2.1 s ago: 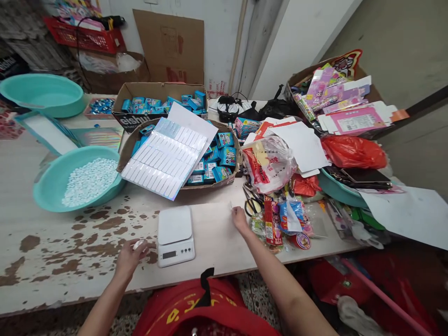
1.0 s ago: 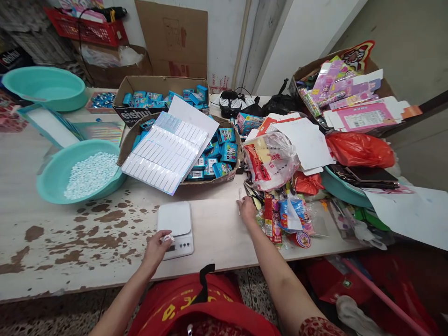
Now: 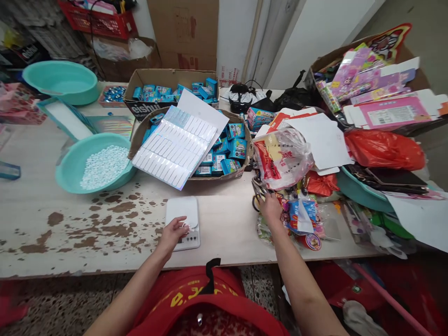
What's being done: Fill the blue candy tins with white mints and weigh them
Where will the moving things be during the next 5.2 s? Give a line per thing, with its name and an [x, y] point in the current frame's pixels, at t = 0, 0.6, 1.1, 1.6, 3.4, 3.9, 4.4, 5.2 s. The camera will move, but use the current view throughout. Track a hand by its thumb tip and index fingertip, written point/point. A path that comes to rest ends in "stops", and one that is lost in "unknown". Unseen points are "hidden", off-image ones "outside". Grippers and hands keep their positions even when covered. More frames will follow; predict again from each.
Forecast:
crumpled white paper scrap: [184, 227] [211, 221] hidden hidden hidden hidden hidden hidden
holographic sticker sheet: [174, 147] [174, 147] [174, 147] [174, 147] [174, 147] [174, 147] [174, 147] [110, 137]
white-backed holographic sticker sheet: [204, 115] [204, 115] [204, 115] [204, 115] [204, 115] [204, 115] [204, 115] [190, 142]
left hand: [190, 224]/[187, 218] [212, 230]/[211, 212] [133, 248]/[135, 231] [109, 243]/[108, 228] [110, 281]/[112, 283] unknown
right hand: [260, 199]/[259, 195] [212, 219]/[212, 220] [209, 246]/[212, 244] [101, 253]/[96, 247] unknown

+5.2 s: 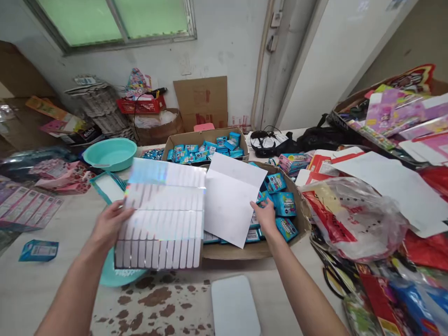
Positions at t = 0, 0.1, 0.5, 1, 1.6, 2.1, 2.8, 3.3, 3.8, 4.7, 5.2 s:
holographic sticker sheet: [162, 214] [153, 214] [105, 252] [40, 287] [222, 272] [240, 270] [191, 266] [188, 225] [186, 196] [131, 205] [135, 193]
white-backed holographic sticker sheet: [232, 199] [229, 200] [242, 203] [216, 270] hidden hidden hidden hidden hidden hidden hidden
teal display carton: [109, 188] [109, 188] [109, 188] [109, 188] [109, 188] [109, 188] [109, 188] [106, 198] [92, 202] [65, 212] [65, 212]
left hand: [139, 210]/[134, 203] [125, 217]/[119, 207] [63, 275]/[48, 265] outside [191, 245]/[191, 240] [196, 244]/[200, 228] [131, 273]/[131, 268] [107, 211]/[102, 210] [92, 213]/[94, 216] [101, 217]/[102, 213] [108, 220]/[112, 220]
right hand: [250, 203]/[265, 199] [248, 201]/[264, 196] [262, 203]/[263, 201] [252, 291]/[234, 288] [276, 291]/[253, 280] [243, 298]/[250, 281] [191, 296]/[205, 285] unknown

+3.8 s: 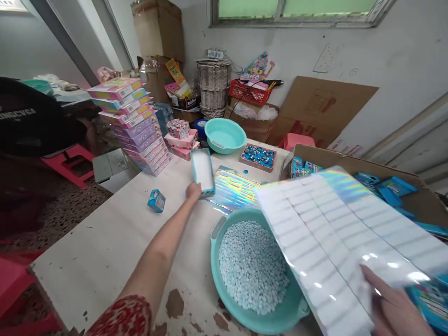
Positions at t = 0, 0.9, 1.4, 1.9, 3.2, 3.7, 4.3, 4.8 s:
holographic sticker sheet: [343, 243] [228, 191] [233, 181] stops
teal display carton: [203, 172] [187, 172] stops
teal basin of white mints: [255, 269] [255, 269] [255, 269] [255, 269] [230, 301] [238, 297] stops
rounded cardboard box of blue tins: [427, 294] [427, 294] [427, 294] [427, 294] outside [418, 321] stops
left hand: [201, 184]/[200, 186] [209, 192]/[209, 188] [223, 205]/[219, 203] unknown
right hand: [345, 254]/[348, 243] [245, 210]/[246, 210] outside outside outside outside outside outside

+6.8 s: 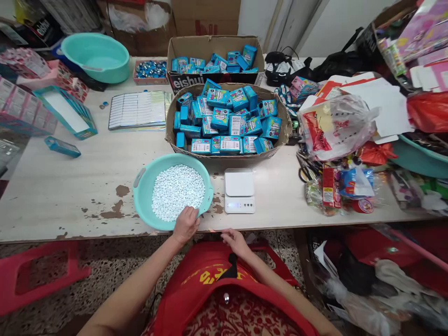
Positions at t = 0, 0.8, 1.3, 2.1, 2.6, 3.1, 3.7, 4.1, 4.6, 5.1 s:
blue candy tin: [231, 145] [228, 145] [235, 142] [244, 185] [248, 187] [196, 196] [191, 195] [190, 193] [189, 192] [199, 190]
handful of white mints: hidden hidden hidden [183, 199] [181, 194] [171, 190] [174, 187] [175, 188] [174, 189] hidden
left hand: [197, 214]/[200, 214] [199, 229]/[194, 229] [192, 182]/[182, 176] [186, 188]/[188, 191] [180, 184]/[184, 185] [168, 173]/[171, 181] [173, 170]/[174, 175] [172, 168]/[172, 170] [171, 168]/[172, 170] [181, 175]/[182, 173]
right hand: [221, 230]/[222, 230] [230, 150]/[232, 137] [230, 151]/[228, 144] [262, 184]/[237, 178] [261, 177]/[234, 169] [192, 203]/[198, 194] [191, 200]/[190, 191] [189, 198]/[190, 189] [188, 197]/[189, 189] [193, 195]/[198, 186]

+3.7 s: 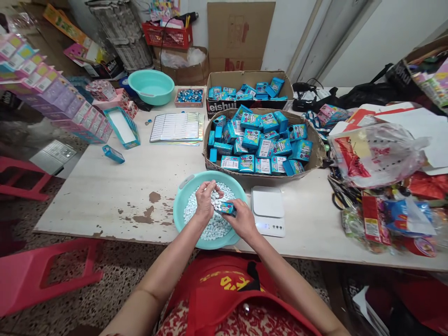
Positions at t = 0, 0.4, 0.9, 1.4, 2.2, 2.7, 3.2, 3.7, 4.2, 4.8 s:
blue candy tin: [225, 207] [224, 204] [223, 204] [235, 203] [233, 203] [222, 205] [224, 206] [225, 201] stops
handful of white mints: hidden hidden hidden hidden [207, 200] [209, 195] [214, 196] [216, 195] hidden hidden
left hand: [216, 180]/[214, 186] [215, 178]/[212, 181] [214, 179]/[212, 181] [215, 186]/[215, 184] [214, 196]/[213, 201] [206, 180]/[206, 187] [211, 178]/[210, 182] [213, 174]/[213, 179] [201, 172]/[209, 180] [223, 211]/[220, 211]
right hand: [225, 212]/[225, 203] [224, 210]/[225, 201] [223, 209]/[224, 200] [230, 207]/[234, 199] [231, 207]/[234, 200] [222, 211]/[222, 202] [223, 210]/[225, 201] stops

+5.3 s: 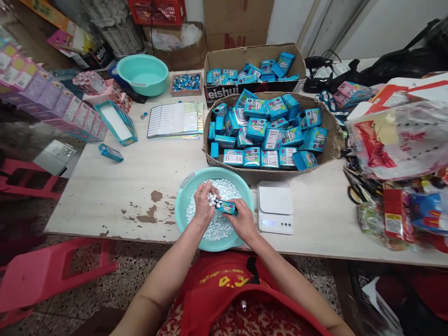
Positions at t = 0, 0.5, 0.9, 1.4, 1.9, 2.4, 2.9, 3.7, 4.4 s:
blue candy tin: [225, 207] [229, 204] [225, 203] [282, 193] stops
blue candy tin: [214, 149] [214, 149] [214, 149] [212, 145] [209, 136] [245, 203] [241, 230] [237, 210] [223, 206]
left hand: [211, 180]/[209, 191] [219, 178]/[215, 191] [211, 189]/[207, 191] [220, 155]/[216, 152] [212, 147]/[208, 145] [228, 204]/[226, 204] [214, 204]/[208, 199] [218, 188]/[217, 191] [212, 180]/[211, 184]
right hand: [226, 210]/[226, 202] [228, 208]/[227, 201] [225, 207]/[228, 198] [278, 195]/[284, 190] [292, 205]/[307, 196] [243, 208]/[250, 192] [232, 237]/[238, 221] [230, 213]/[234, 204] [217, 209]/[219, 199]

